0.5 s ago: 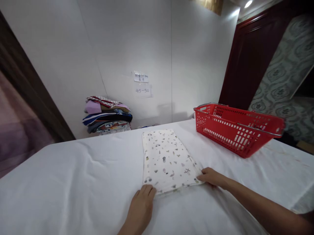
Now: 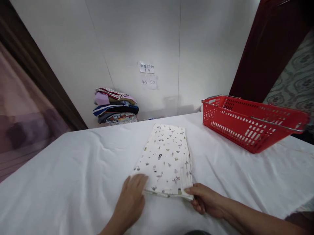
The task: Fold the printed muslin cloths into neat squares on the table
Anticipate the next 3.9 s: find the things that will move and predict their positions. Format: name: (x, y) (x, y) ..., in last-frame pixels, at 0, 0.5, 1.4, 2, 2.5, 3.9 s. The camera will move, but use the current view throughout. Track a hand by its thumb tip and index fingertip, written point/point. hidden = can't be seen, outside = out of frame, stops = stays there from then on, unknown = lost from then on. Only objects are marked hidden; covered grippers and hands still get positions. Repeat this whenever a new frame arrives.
white printed muslin cloth: (165, 158) (163, 158) (161, 172) (162, 167) (163, 166) (155, 163)
left hand: (138, 194)/(148, 179) (168, 190)/(178, 184) (145, 226)/(154, 209) (175, 213)/(177, 212) (176, 220)/(178, 212) (86, 177)/(87, 168)
right hand: (185, 190)/(190, 198) (190, 181)/(193, 192) (186, 141)/(188, 142) (188, 134)/(189, 134) unknown

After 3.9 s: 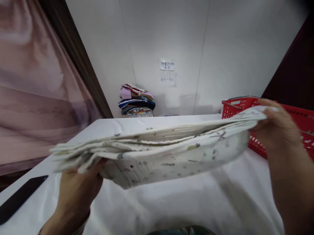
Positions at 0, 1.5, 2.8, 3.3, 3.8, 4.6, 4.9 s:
white printed muslin cloth: (162, 153) (173, 164) (173, 166) (174, 165) (171, 166) stops
left hand: (109, 153)/(110, 147) (130, 165)/(128, 161) (137, 145)/(133, 142) (134, 155)/(133, 148) (137, 144)/(132, 145) (139, 141)/(133, 140) (137, 142)/(136, 143)
right hand: (258, 110)/(256, 104) (204, 154)/(204, 148) (192, 138)/(195, 135) (194, 141)/(198, 137) (192, 138)/(196, 140) (192, 134)/(193, 133) (193, 134)/(194, 133)

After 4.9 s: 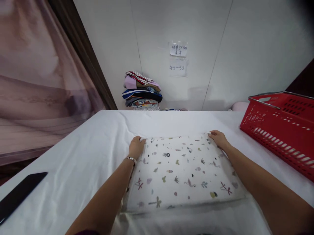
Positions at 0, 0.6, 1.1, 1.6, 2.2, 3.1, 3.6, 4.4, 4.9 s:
white printed muslin cloth: (181, 170) (181, 168) (179, 161) (180, 164) stops
left hand: (144, 139)/(143, 140) (147, 136)/(145, 136) (145, 136)/(143, 131) (154, 139)/(156, 139) (154, 144)/(154, 147) (151, 140)/(157, 135) (152, 133)/(151, 136) (148, 133)/(148, 133) (145, 159)/(149, 153)
right hand: (208, 134)/(209, 133) (207, 131)/(207, 130) (203, 131)/(205, 127) (192, 135)/(189, 134) (195, 140)/(191, 140) (196, 137)/(192, 136) (203, 132)/(201, 133) (205, 129)/(205, 131) (208, 144)/(202, 141)

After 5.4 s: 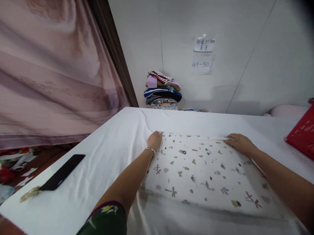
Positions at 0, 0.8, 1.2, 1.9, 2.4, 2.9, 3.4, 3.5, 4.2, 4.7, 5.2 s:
white printed muslin cloth: (199, 168) (195, 167) (196, 165) (198, 164) (204, 167) (213, 180) (211, 175) (210, 175) (206, 175) (203, 174) (204, 176)
left hand: (161, 135)/(160, 137) (160, 133)/(159, 134) (185, 148)/(183, 138) (174, 150)/(171, 140) (154, 169)/(149, 160) (160, 163)/(158, 158) (163, 148)/(163, 149) (164, 147)/(164, 151) (162, 145)/(165, 143) (159, 144)/(161, 143) (164, 147)/(163, 146)
right hand: (225, 140)/(226, 139) (234, 137)/(231, 133) (202, 149)/(200, 139) (228, 154)/(228, 146) (261, 184)/(261, 170) unknown

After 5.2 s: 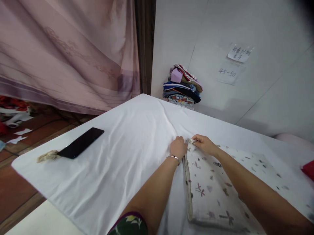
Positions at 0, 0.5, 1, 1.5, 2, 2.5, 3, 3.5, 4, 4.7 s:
left hand: (186, 144)/(184, 142) (186, 141)/(185, 141) (188, 139)/(189, 139) (190, 138)/(191, 139) (188, 137)/(190, 138) (193, 140)/(194, 140) (192, 138)/(193, 139) stops
right hand: (193, 143)/(192, 143) (193, 140)/(191, 140) (194, 143)/(190, 137) (195, 141)/(191, 137) (196, 141)/(193, 138) (198, 140)/(194, 135) (197, 142)/(195, 140) (198, 140)/(192, 138) (196, 142)/(193, 139) (196, 140)/(196, 138)

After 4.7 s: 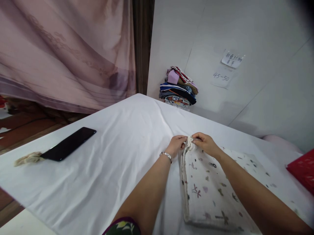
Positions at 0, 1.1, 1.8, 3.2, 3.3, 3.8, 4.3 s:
white printed muslin cloth: (224, 182) (223, 181) (228, 183) (228, 182) (228, 183) (221, 178) (218, 179)
left hand: (189, 138)/(189, 141) (184, 134)/(184, 138) (193, 158)/(187, 160) (198, 212)/(185, 179) (197, 211)/(187, 180) (177, 201)/(174, 185) (188, 173)/(186, 160)
right hand: (192, 141)/(192, 139) (190, 139)/(187, 138) (187, 140)/(185, 139) (183, 141)/(180, 139) (183, 141)/(180, 139) (178, 139)/(175, 137) (177, 138)/(175, 136)

